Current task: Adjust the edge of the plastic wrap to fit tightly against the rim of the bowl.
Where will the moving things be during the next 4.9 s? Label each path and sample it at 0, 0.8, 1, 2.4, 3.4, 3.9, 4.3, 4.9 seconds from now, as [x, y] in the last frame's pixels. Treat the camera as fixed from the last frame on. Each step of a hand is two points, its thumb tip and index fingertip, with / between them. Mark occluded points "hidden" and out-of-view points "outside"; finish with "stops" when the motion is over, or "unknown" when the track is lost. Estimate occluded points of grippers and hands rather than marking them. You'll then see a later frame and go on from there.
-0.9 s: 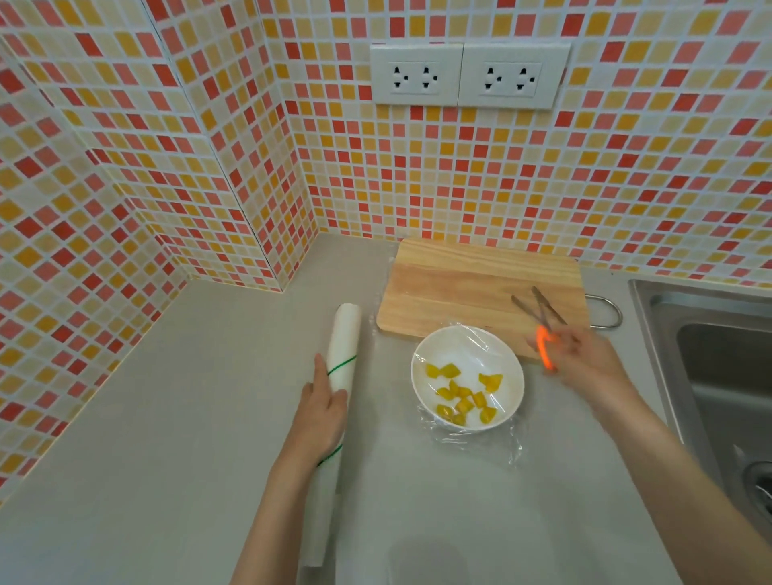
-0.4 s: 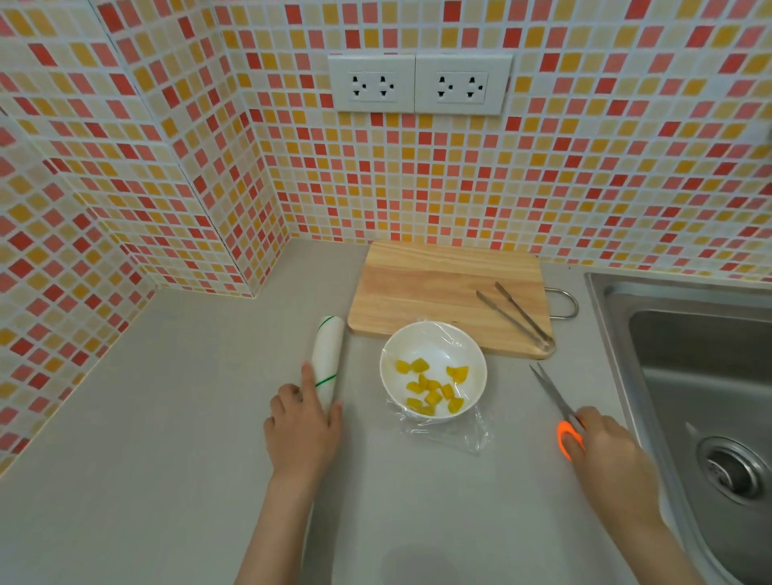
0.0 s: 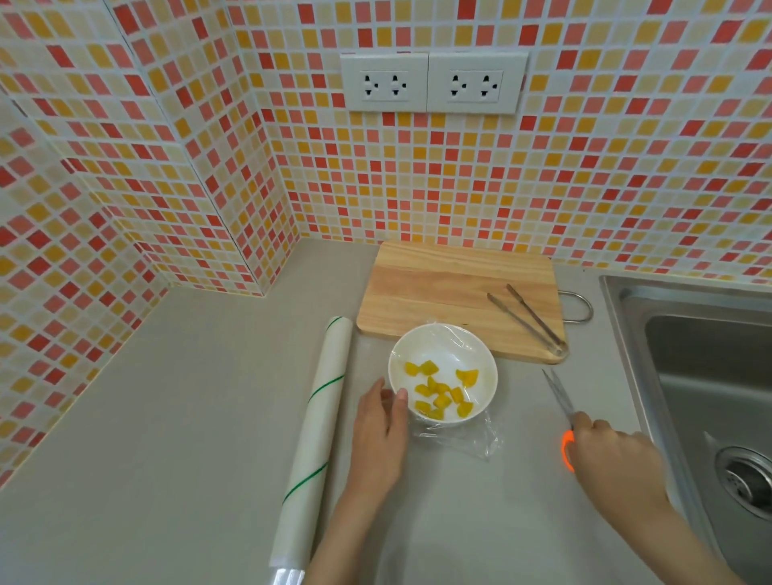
white bowl with yellow pieces: [443, 374] [455, 380] [451, 387] [445, 403] [446, 401] [442, 388] [438, 389] [442, 384]
clear sheet of plastic wrap: [445, 388] [455, 394] [448, 394] [441, 407] [446, 403] [442, 392] [438, 393] [442, 387]
left hand: [403, 388]/[408, 379] [389, 372]/[368, 348] [378, 363]/[361, 347] [418, 341]/[419, 348] [383, 393]/[393, 368] [378, 349]/[400, 338] [382, 361]/[391, 343] [364, 372]/[361, 354]
right hand: [614, 472]/[603, 465] [450, 360]/[481, 326] [458, 380]/[499, 351] [464, 358]/[465, 360] [519, 372]/[480, 355] [510, 353]/[501, 332] [483, 354]/[468, 336] [503, 329]/[488, 316]

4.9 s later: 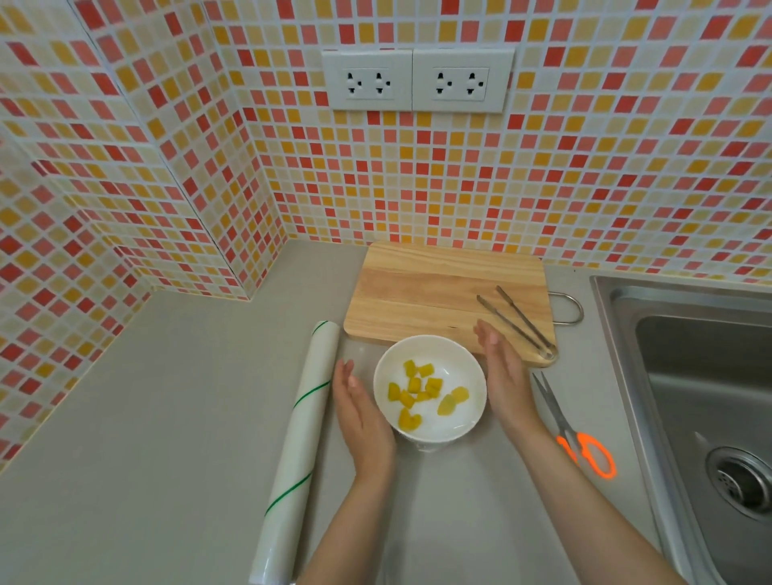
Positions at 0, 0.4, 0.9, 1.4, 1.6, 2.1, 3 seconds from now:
left hand: [349, 379]/[347, 360] [377, 385]/[371, 364] [360, 350]/[397, 340] [372, 358]/[403, 344] [374, 354]/[402, 339] [377, 340]/[404, 332] [383, 336]/[416, 331]
right hand: [491, 333]/[476, 320] [468, 326]/[439, 327] [504, 353]/[469, 363] [482, 341]/[450, 334] [488, 342]/[462, 328] [492, 338]/[471, 328] [497, 346]/[464, 335]

